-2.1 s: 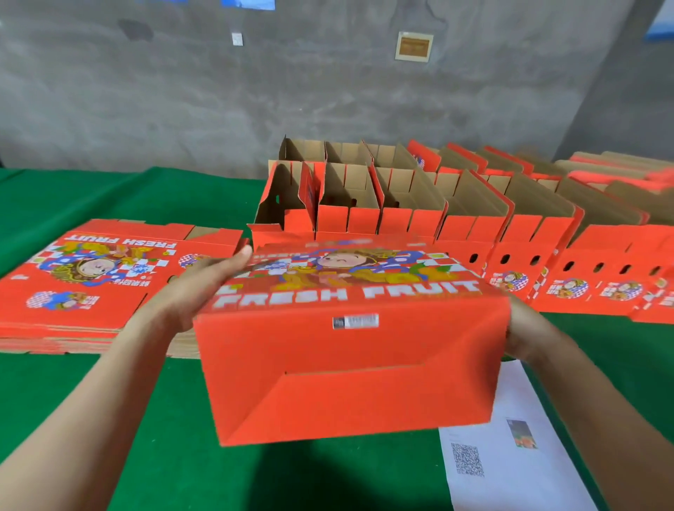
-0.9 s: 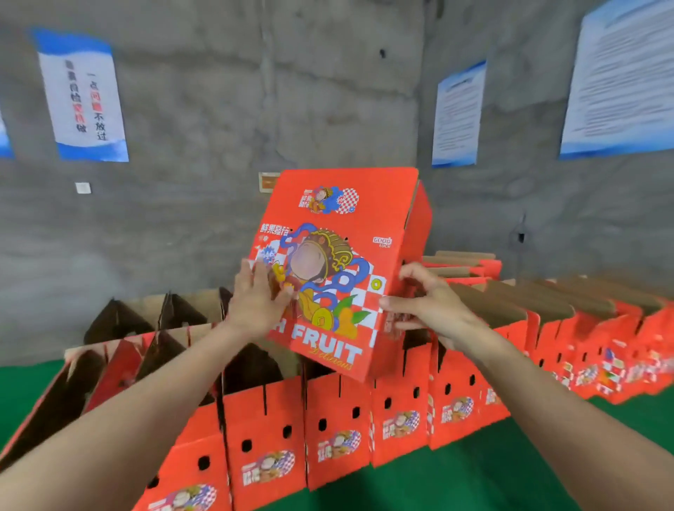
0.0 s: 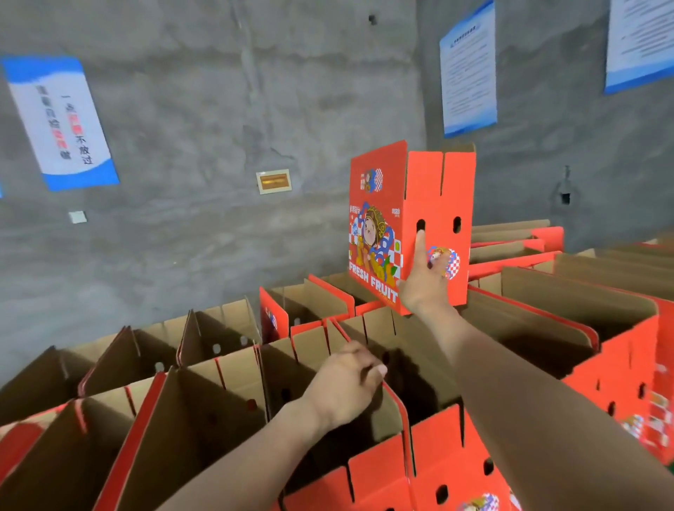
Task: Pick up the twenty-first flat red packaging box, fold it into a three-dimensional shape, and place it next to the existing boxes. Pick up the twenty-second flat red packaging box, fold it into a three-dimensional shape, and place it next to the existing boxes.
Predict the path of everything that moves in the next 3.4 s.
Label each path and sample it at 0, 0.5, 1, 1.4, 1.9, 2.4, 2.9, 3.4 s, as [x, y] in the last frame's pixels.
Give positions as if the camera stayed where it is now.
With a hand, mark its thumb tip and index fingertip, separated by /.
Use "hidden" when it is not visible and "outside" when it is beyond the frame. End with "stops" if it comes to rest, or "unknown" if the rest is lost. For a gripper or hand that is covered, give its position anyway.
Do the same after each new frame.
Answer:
left hand: [383, 360]/[384, 364] [383, 358]/[386, 360] [265, 373]/[267, 321] unknown
right hand: [402, 281]/[423, 230] [404, 302]/[397, 260] [294, 269]/[291, 270] unknown

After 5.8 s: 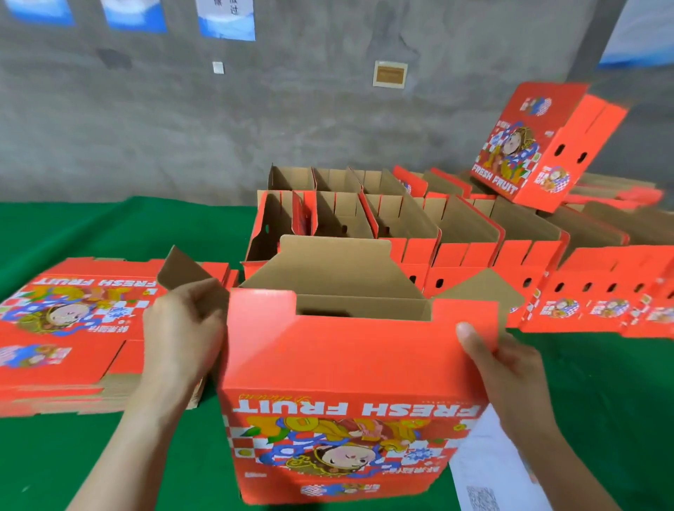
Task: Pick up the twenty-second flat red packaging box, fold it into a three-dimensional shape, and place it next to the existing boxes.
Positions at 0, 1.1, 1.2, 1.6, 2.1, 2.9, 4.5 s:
red fresh fruit box: [348, 379] [354, 390] [354, 387] [353, 383] [349, 376] [352, 393] [369, 402]
left hand: [212, 301]/[222, 287] [277, 345]/[263, 248] [285, 338]/[279, 250] [278, 315]/[304, 276] [286, 311]/[306, 257] [313, 330]/[304, 275] [248, 306]/[268, 333]
right hand: [457, 326]/[463, 362] [422, 351]/[395, 291] [434, 348]/[396, 281] [432, 341]/[389, 280] [416, 337]/[415, 334] [406, 326]/[406, 291] [462, 353]/[456, 356]

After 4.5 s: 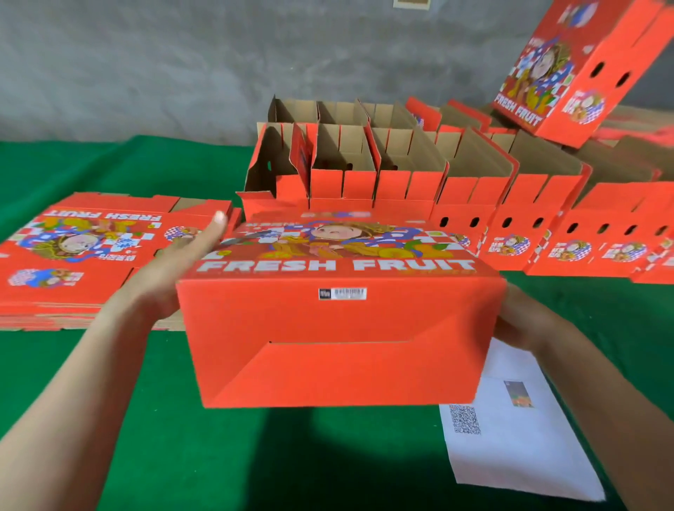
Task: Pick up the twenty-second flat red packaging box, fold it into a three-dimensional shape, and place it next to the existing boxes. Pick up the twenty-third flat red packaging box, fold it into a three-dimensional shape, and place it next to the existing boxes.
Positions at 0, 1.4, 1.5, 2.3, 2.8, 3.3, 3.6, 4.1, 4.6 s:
red fresh fruit box: [342, 306] [460, 41] [483, 38] [533, 69] [519, 74] [516, 82] stops
red fresh fruit box: [90, 251] [90, 251] [90, 251] [90, 251] [90, 251] [90, 251] [90, 251] [90, 251] [164, 331]
left hand: [231, 220]/[255, 252] [442, 103]/[440, 89] [456, 109]/[463, 94] [453, 150]/[453, 134] [453, 151]/[453, 137] [429, 151]/[432, 151] [267, 182]/[274, 182] [152, 266]/[143, 252] [105, 280]/[115, 267]
right hand: [451, 277]/[442, 276] [476, 79]/[519, 41] [487, 74]/[526, 37] [518, 87]/[551, 59] [499, 109]/[527, 78] [450, 83]/[447, 84] [345, 150]/[344, 155] [212, 232]/[217, 236] [223, 275]/[225, 284]

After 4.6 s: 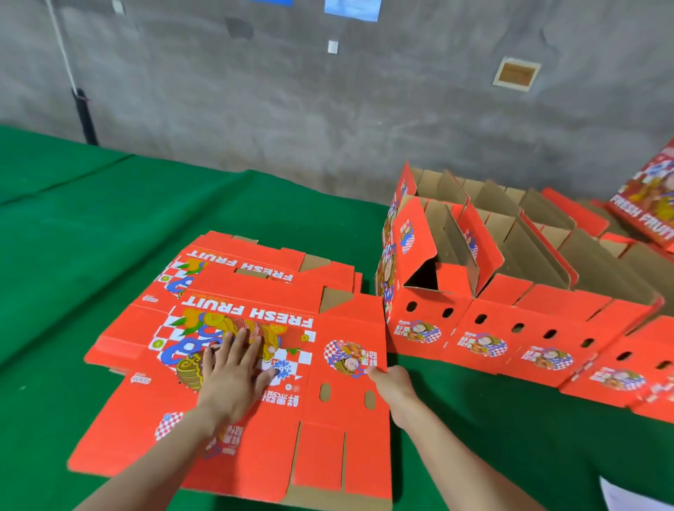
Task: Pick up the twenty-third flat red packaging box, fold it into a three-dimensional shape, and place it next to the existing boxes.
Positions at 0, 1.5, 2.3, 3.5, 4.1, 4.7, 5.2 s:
red fresh fruit box: [247, 385] [530, 443] [568, 475] [576, 481] [567, 483] [555, 479] [568, 491]
left hand: [272, 367]/[256, 332] [463, 368]/[467, 352] [451, 368]/[486, 394] [446, 386]/[437, 333] [497, 426]/[526, 343] [527, 379]/[553, 324] [527, 380]/[554, 316]
right hand: [368, 369]/[366, 377] [670, 391]/outside outside outside outside outside outside

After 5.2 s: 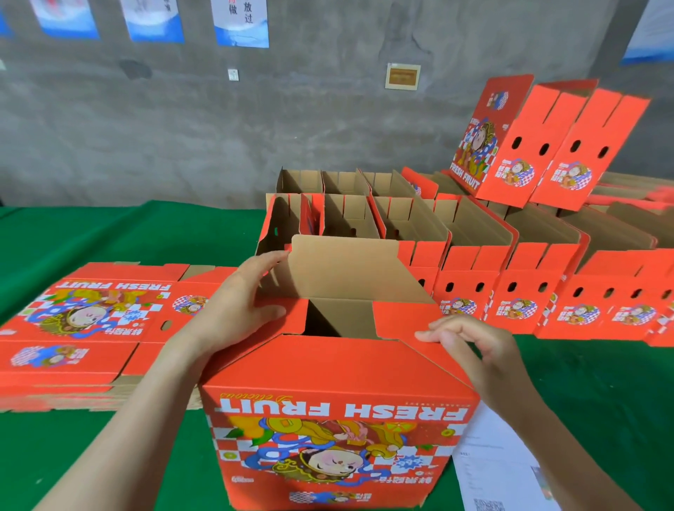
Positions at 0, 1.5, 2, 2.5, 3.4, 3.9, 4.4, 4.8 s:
red fresh fruit box: [339, 388] [342, 393] [345, 384] [347, 373] [383, 181] [397, 147] [455, 126] [471, 140]
left hand: [278, 307]/[288, 255] [301, 339]/[299, 294] unknown
right hand: [438, 334]/[421, 340] [393, 332]/[403, 297] unknown

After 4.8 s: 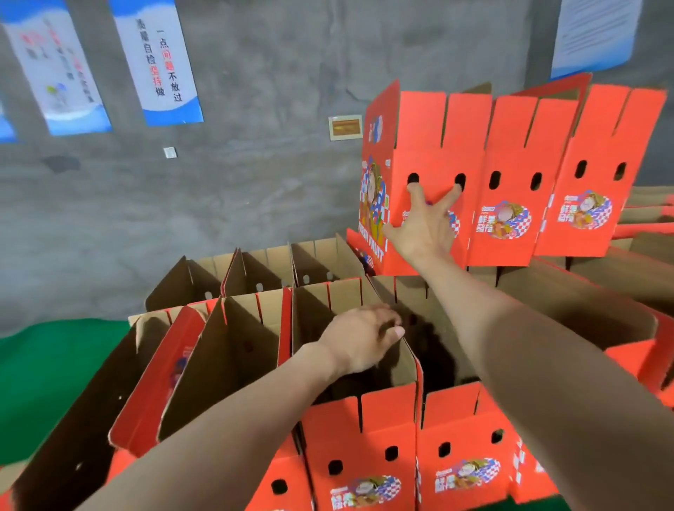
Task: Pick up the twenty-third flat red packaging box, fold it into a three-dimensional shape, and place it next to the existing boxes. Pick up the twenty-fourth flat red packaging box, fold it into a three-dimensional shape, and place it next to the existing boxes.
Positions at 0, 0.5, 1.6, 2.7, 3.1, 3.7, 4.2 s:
red fresh fruit box: [423, 181] [409, 189] stops
left hand: [400, 325]/[399, 316] [399, 328]/[397, 318] [108, 425]/[123, 399] outside outside outside unknown
right hand: [387, 225]/[410, 186] [380, 238]/[396, 197] [163, 423]/[170, 406] outside outside outside outside

